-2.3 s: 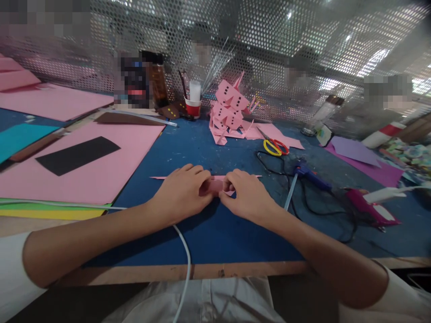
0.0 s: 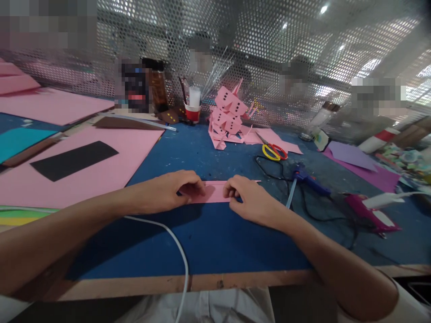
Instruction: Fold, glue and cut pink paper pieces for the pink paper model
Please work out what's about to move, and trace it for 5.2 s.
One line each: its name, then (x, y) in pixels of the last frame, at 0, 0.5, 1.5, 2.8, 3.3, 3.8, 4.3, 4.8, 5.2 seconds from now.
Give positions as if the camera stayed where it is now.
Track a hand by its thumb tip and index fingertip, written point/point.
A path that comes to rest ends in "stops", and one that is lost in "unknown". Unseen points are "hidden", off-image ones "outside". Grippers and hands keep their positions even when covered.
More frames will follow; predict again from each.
folded pink paper piece: (211, 192) (212, 192) (212, 192) (209, 191) (209, 191) (209, 191) (203, 171) (198, 158) (210, 171)
red and yellow scissors: (272, 151) (272, 151) (272, 151) (269, 150) (276, 147) (277, 148) (254, 166) (249, 181) (250, 178)
left hand: (185, 198)/(203, 193) (202, 197)/(202, 196) (201, 196)/(203, 196) (193, 185)/(203, 182) (194, 183)/(204, 181) (197, 181)/(200, 183) (190, 169)/(190, 168) (189, 156)/(192, 153) (202, 168)/(199, 169)
right hand: (235, 200)/(227, 197) (220, 198)/(226, 195) (231, 200)/(225, 195) (267, 149)/(270, 145) (273, 146)/(282, 143) (264, 150)/(265, 154) (240, 177)/(242, 173) (236, 188)/(243, 189) (230, 183)/(238, 181)

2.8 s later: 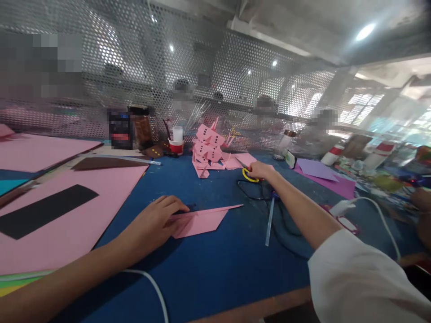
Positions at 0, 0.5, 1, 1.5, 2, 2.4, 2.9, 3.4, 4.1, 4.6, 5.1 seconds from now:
folded pink paper piece: (196, 223) (196, 222) (196, 223) (188, 203) (183, 192) (194, 203) (202, 212) (207, 211) (171, 180) (179, 183) (172, 178)
red and yellow scissors: (250, 173) (255, 170) (252, 174) (234, 194) (232, 208) (230, 205) (235, 197) (237, 200) (235, 214) (232, 218) (235, 219)
left hand: (179, 219)/(189, 214) (180, 217)/(190, 213) (183, 214)/(186, 216) (176, 203)/(176, 202) (174, 192)/(177, 187) (186, 202)/(184, 203) (196, 214)/(192, 213) (211, 223)/(207, 224) (173, 195)/(172, 197) (178, 199)/(178, 199) (173, 193)/(171, 199)
right hand: (248, 173)/(250, 169) (252, 170)/(259, 166) (241, 178)/(243, 181) (223, 205)/(224, 201) (221, 216)/(227, 216) (213, 213)/(222, 209) (217, 205)/(227, 202) (218, 207)/(230, 204) (225, 218)/(232, 215) (220, 222)/(235, 222) (220, 222)/(235, 225)

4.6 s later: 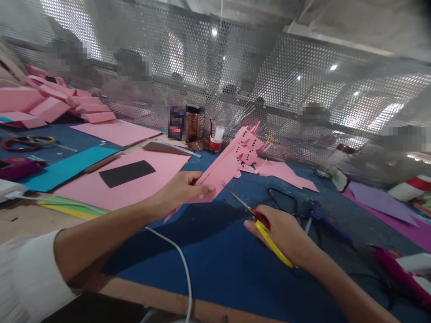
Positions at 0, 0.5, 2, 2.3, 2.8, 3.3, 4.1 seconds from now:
folded pink paper piece: (217, 175) (213, 169) (222, 189) stops
left hand: (215, 188)/(213, 189) (212, 182)/(208, 187) (220, 201)/(219, 201) stops

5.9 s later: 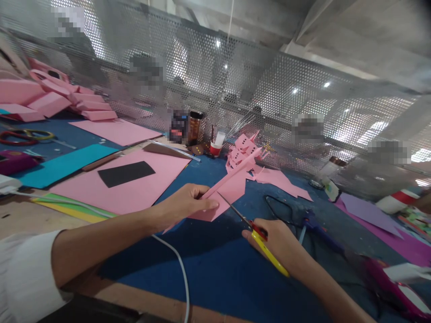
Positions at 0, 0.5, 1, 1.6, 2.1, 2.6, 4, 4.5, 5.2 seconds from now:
folded pink paper piece: (222, 195) (222, 194) (219, 188) (216, 186) (219, 195) (223, 196) (238, 206) (239, 210) (234, 205)
red and yellow scissors: (257, 233) (257, 234) (260, 232) (295, 193) (276, 184) (279, 186) stops
left hand: (222, 206)/(216, 208) (223, 204)/(215, 209) (219, 197)/(212, 203) (219, 196)/(209, 203) (223, 204)/(217, 205) (226, 206)/(216, 208) (237, 217)/(230, 213) (238, 222)/(231, 218) (233, 217)/(230, 212)
right hand: (247, 231)/(262, 241) (248, 232)/(260, 240) (253, 231)/(260, 236) (289, 189)/(297, 196) (275, 178)/(279, 175) (264, 193)/(260, 193) (253, 208)/(251, 216) (251, 213)/(250, 216) (254, 219)/(253, 213)

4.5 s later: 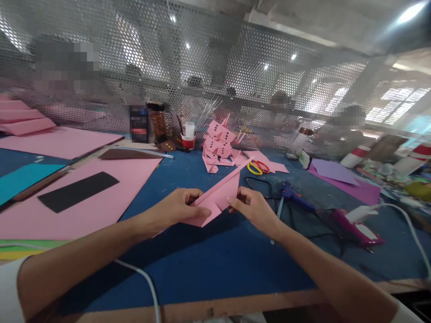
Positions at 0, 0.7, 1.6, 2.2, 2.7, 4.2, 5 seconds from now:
folded pink paper piece: (215, 200) (209, 196) (205, 216) stops
left hand: (213, 212)/(209, 210) (208, 209)/(207, 204) (207, 226)/(214, 212) (198, 220)/(208, 207) (194, 234)/(200, 233) (198, 235)/(208, 228) (196, 236)/(208, 229)
right hand: (227, 200)/(228, 203) (231, 205)/(229, 200) (220, 223)/(218, 219) (217, 228)/(217, 226) (215, 223)/(219, 227) (221, 218)/(221, 221) (216, 222)/(215, 223)

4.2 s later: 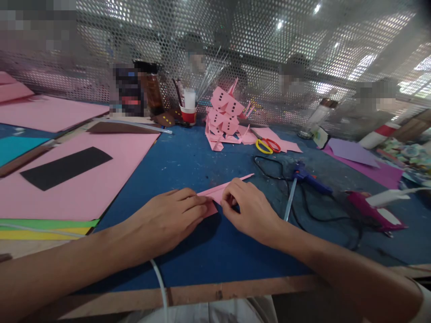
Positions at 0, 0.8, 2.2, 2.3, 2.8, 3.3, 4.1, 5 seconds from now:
right hand: (227, 200)/(227, 203) (223, 203)/(221, 204) (226, 203)/(222, 205) (226, 204)/(223, 205) (226, 203)/(223, 204) (226, 203)/(223, 204) (226, 203)/(222, 204) (225, 202)/(216, 203)

